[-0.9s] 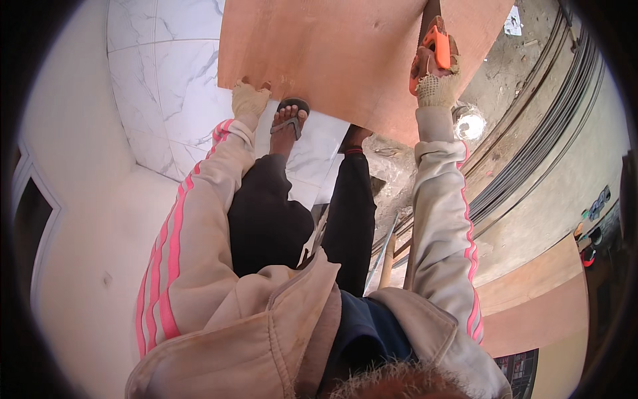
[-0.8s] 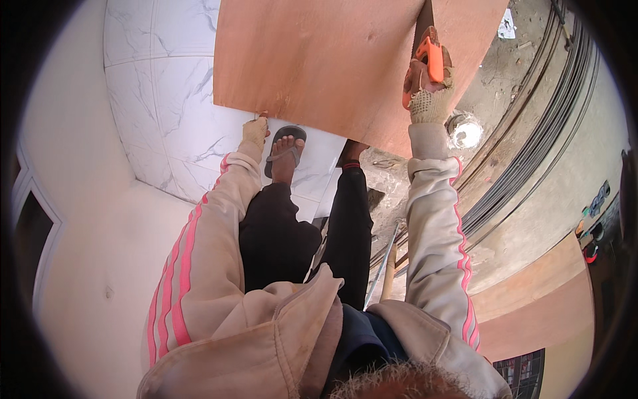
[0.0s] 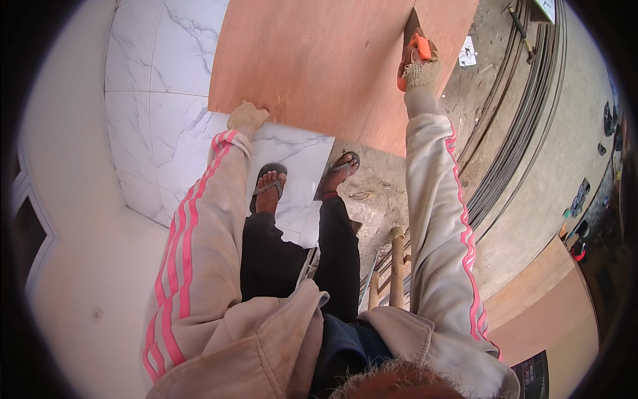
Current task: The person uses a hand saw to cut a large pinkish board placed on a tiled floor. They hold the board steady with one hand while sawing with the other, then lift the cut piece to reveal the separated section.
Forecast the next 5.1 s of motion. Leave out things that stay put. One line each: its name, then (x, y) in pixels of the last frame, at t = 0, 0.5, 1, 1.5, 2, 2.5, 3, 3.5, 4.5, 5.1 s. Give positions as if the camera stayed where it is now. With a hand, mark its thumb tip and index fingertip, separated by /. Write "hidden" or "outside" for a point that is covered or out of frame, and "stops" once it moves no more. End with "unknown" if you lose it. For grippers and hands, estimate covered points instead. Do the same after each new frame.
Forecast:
hand saw with orange handle: (415, 42) (415, 46) (410, 47) (421, 50) (420, 70) (414, 80) (412, 81) (412, 72) (411, 68) (412, 82)
large pinkish plywood board: (331, 60) (346, 62) stops
left hand: (266, 109)/(250, 112) (317, 37)/(300, 18) (335, 28)/(318, 7) (338, 31)/(319, 10) (339, 33)/(319, 10) (335, 33)/(316, 10) (337, 34)/(319, 10) (338, 29)/(319, 7) stops
right hand: (413, 41)/(413, 41) (411, 61)/(415, 58) (397, 74)/(413, 61) (418, 76)/(422, 64) (418, 95)/(428, 78) (405, 111)/(423, 92) (403, 112)/(413, 98) (404, 102)/(417, 87) (406, 97)/(413, 82) (408, 112)/(417, 95)

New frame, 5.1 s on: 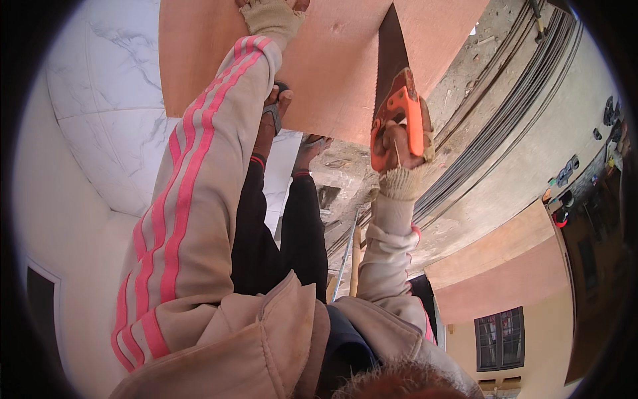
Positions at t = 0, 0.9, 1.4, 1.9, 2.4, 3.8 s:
hand saw with orange handle: (398, 88) (392, 77) (391, 82) (387, 87) (380, 100) (386, 100)
right hand: (390, 130)/(403, 101) (382, 124)/(394, 94) (378, 133)/(388, 106) (376, 135)/(385, 112) (369, 143)/(383, 121) (379, 132)/(389, 110)

